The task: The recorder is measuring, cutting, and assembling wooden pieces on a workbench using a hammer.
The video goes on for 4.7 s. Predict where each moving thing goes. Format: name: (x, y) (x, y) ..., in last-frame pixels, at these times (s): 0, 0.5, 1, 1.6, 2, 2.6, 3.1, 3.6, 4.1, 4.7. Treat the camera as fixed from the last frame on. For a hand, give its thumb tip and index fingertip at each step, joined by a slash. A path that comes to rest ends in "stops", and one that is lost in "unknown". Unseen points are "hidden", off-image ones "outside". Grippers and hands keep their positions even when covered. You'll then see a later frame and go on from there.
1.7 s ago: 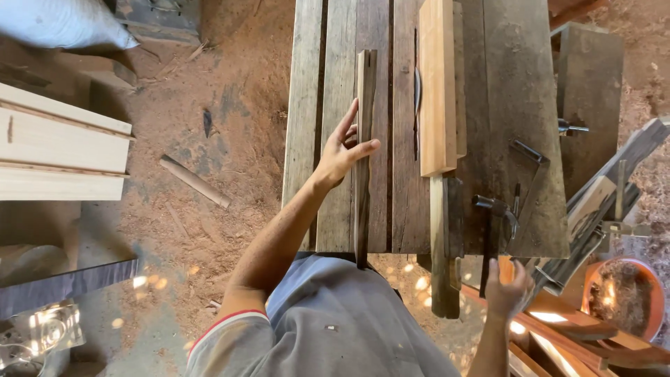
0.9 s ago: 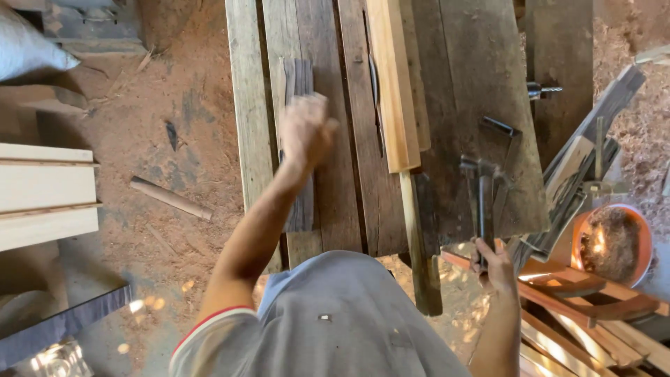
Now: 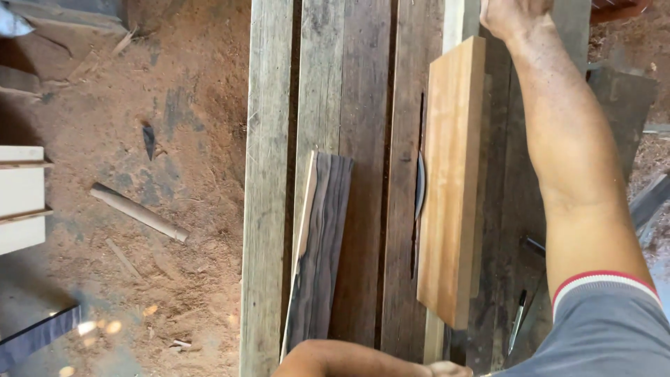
claw hammer: hidden hidden (543, 4) outside outside outside outside outside outside outside
light wooden saw fence with long rail: hidden hidden hidden (454, 243) (449, 294) (446, 302) (447, 290) (436, 295) (440, 282) (467, 276)

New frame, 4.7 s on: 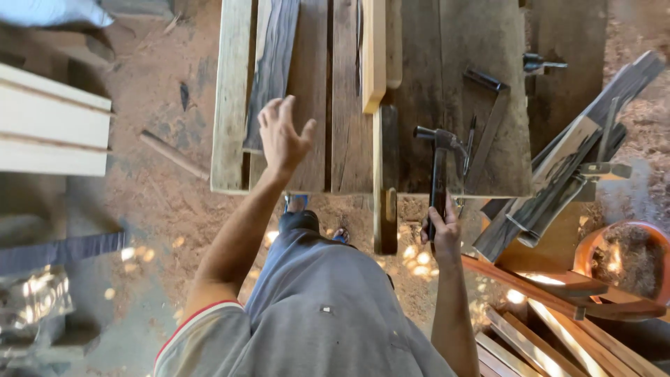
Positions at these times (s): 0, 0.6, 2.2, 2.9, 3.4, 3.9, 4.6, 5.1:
dark striped wooden board: (272, 68) (272, 68) (272, 68) (289, 70) (407, 49) (390, 47) (376, 48) (361, 56)
claw hammer: (439, 176) outside outside (455, 102) stops
light wooden saw fence with long rail: (377, 63) (389, 52) (412, 89) (377, 110) stops
left hand: (315, 126)/(293, 100) (391, 228)/(417, 215) (402, 240)/(412, 242) (296, 86)/(279, 69) (383, 109)/(375, 52) (366, 101)/(365, 85) (368, 74)/(371, 53) (332, 46)/(377, 57)
right hand: (431, 208)/(441, 185) (428, 12)/outside (446, 40)/(448, 34) (453, 141)/(463, 135) (394, 50)/(398, 29) (373, 56)/(381, 40) (392, 21)/outside (360, 188)/(347, 167)

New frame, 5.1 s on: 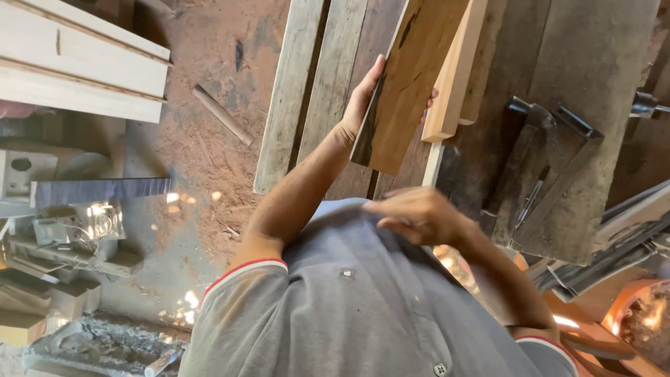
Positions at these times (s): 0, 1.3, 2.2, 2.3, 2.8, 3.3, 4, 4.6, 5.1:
dark striped wooden board: (410, 75) (460, 47) (450, 44) (447, 42) (444, 42) (470, 219) (440, 210) (439, 211) (453, 222)
left hand: (379, 56)/(432, 73) (378, 103)/(387, 85) (414, 101)/(420, 82) (415, 98)/(419, 79) (411, 97)/(417, 86) (428, 155)/(445, 122) (427, 187)/(444, 190) (426, 188)/(445, 190) (442, 189)/(464, 193)
right hand: (383, 226)/(373, 198) (421, 74)/(427, 57) (437, 59)/(443, 45) (436, 54)/(446, 33) (433, 57)/(439, 41) (427, 207)/(478, 174) (419, 241)/(431, 229) (421, 240)/(431, 229) (459, 233)/(473, 209)

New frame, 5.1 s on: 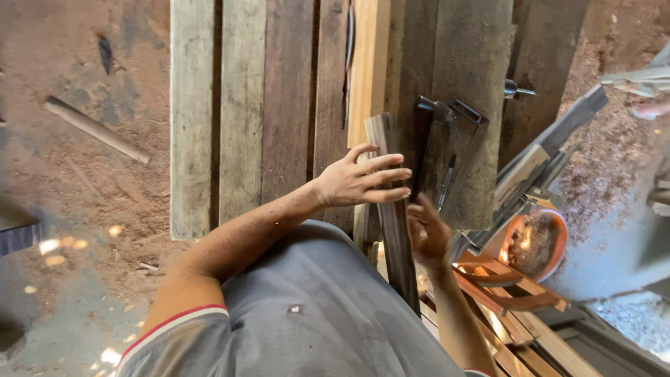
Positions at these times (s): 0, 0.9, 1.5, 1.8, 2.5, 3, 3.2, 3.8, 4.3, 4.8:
dark striped wooden board: (394, 212) (447, 277) (443, 294) (444, 298) (449, 301) (438, 292) (435, 291) (430, 289) stops
left hand: (385, 187)/(409, 191) (444, 268)/(457, 227) (426, 281)/(439, 245) (425, 283)/(438, 249) (419, 293)/(436, 244) (427, 276)/(441, 238) (426, 275)/(440, 238) stops
right hand: (404, 224)/(414, 201) (390, 294)/(405, 269) (372, 297)/(393, 274) (368, 296)/(388, 275) (369, 301)/(379, 274) (375, 294)/(402, 271) stops

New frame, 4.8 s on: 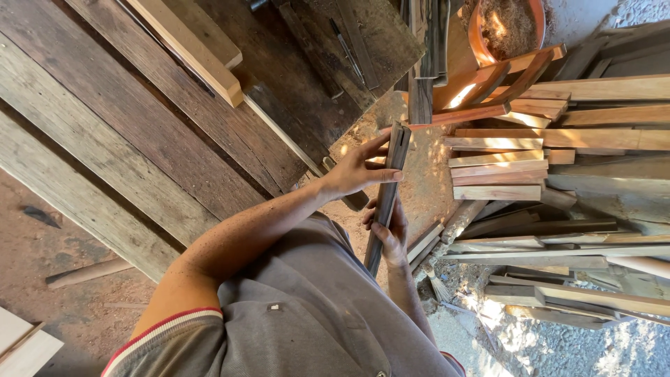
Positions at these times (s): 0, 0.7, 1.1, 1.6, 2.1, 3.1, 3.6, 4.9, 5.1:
dark striped wooden board: (386, 199) (405, 186) (429, 67) (60, 127) (26, 153) stops
claw hammer: (307, 47) (307, 47) (307, 47) (307, 47) (302, 37) (295, 225) (288, 216) (291, 220) (314, 218)
light wooden saw fence with long rail: (196, 54) (196, 54) (196, 54) (196, 54) (196, 54) (207, 89) (195, 88) (190, 82) (189, 87)
left hand: (395, 175)/(392, 129) (413, 180)/(400, 121) (386, 193)/(366, 110) (157, 207)/(91, 190) (181, 185)/(141, 164) (287, 153)/(298, 137) (286, 155)/(297, 137) (289, 166)/(293, 139) (283, 158)/(287, 136)
right hand: (374, 223)/(386, 186) (404, 209)/(400, 185) (465, 82)/(419, 56) (317, 94)/(326, 61) (325, 103)/(327, 90) (321, 249)/(332, 240) (320, 240)/(331, 227) (327, 245)/(332, 236) (347, 250)/(349, 245)

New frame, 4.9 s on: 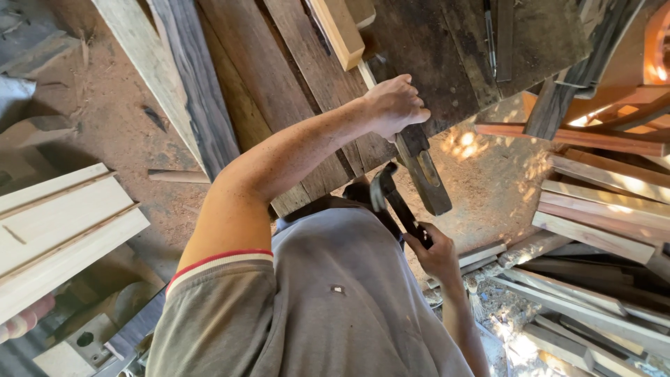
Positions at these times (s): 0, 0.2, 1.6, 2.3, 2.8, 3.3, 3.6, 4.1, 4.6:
dark striped wooden board: (194, 84) (194, 84) (194, 84) (240, 80) (311, 103) outside outside outside outside
claw hammer: (399, 207) (449, 221) (519, 82) stops
light wooden saw fence with long rail: (341, 37) (338, 40) (365, 26) stops
black and silver pen: (490, 38) (490, 38) (490, 38) outside (534, 6) stops
left hand: (396, 146)/(409, 118) (392, 136)/(405, 114) (270, 115)/(231, 99) (281, 110)/(240, 91) (294, 98)/(268, 95) (341, 55)/(320, 24) (344, 33)/(332, 3) (336, 17)/(333, 2) (333, 2)/outside
right hand: (409, 237)/(415, 229) (439, 252)/(439, 247) (493, 87)/(514, 77) (523, 24)/(528, 19) (364, 96)/(362, 30) (335, 23)/outside outside outside outside

